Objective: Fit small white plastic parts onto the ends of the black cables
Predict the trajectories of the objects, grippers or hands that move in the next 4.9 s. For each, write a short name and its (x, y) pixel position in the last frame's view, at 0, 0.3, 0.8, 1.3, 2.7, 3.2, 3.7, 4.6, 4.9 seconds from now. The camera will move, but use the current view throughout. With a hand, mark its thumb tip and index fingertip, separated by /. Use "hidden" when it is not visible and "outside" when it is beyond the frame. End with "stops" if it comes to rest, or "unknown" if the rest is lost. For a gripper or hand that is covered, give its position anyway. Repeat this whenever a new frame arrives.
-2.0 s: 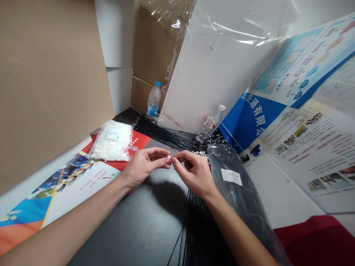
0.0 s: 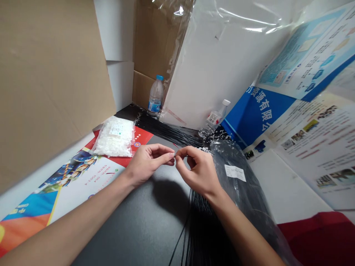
thin black cable: (176, 155) (176, 157) (175, 155) (174, 154) (196, 180) hidden hidden hidden hidden
small white plastic connector: (174, 154) (174, 157) (174, 154) (173, 152) (209, 150) hidden hidden hidden hidden
left hand: (176, 155)/(175, 154) (177, 156)/(174, 155) (177, 155)/(174, 154) (176, 151)/(172, 151) (208, 152)/(212, 150) (151, 152)/(153, 153) (119, 145)/(123, 148) (132, 151)/(137, 154) (140, 152)/(145, 156)

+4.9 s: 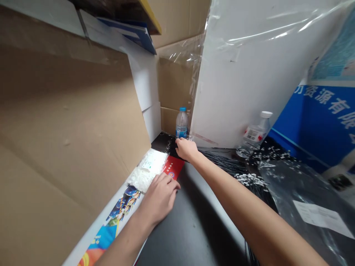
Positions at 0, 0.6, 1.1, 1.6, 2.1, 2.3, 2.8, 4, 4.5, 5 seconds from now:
thin black cable: hidden (202, 153) (207, 154) (204, 173) (200, 203) (196, 201) (198, 195) (197, 200) stops
small white plastic connector: hidden hidden hidden (188, 191) (194, 201) (193, 200) (195, 196) (194, 200) stops
left hand: (175, 188)/(180, 191) (179, 189)/(185, 193) (179, 191)/(185, 193) (191, 194)/(188, 191) (198, 207)/(194, 199) (198, 205)/(195, 198) (198, 201)/(197, 195) (197, 199)/(194, 196) (196, 199)/(195, 193) (196, 200)/(195, 196)

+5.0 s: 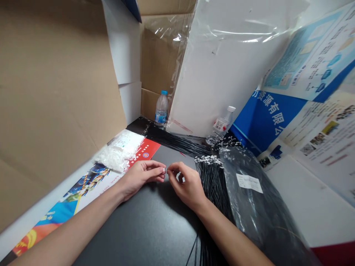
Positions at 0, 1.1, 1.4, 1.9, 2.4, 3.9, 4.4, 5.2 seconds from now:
left hand: (166, 169)/(166, 169) (165, 171)/(163, 172) (165, 171)/(163, 172) (166, 171)/(164, 171) (166, 170)/(164, 172) (166, 172)/(163, 173) (167, 173)/(165, 174) (168, 175)/(166, 176)

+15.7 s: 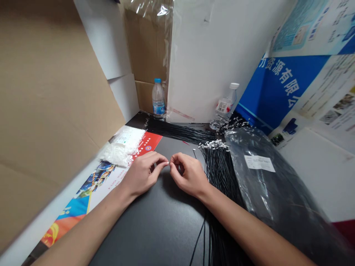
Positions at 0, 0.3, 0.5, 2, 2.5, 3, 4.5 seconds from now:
thin black cable: (170, 163) (171, 163) (170, 163) (170, 164) (170, 157) (169, 161) (197, 107)
left hand: (167, 163)/(169, 165) (167, 164)/(169, 167) (168, 163)/(169, 167) (167, 163)/(169, 167) (167, 156)/(168, 157) (166, 155)/(165, 162) (167, 153)/(165, 159)
right hand: (172, 165)/(172, 166) (172, 166)/(171, 167) (172, 165)/(171, 167) (172, 167)/(172, 167) (174, 159)/(173, 162) (168, 163)/(169, 160) (190, 110)/(183, 118)

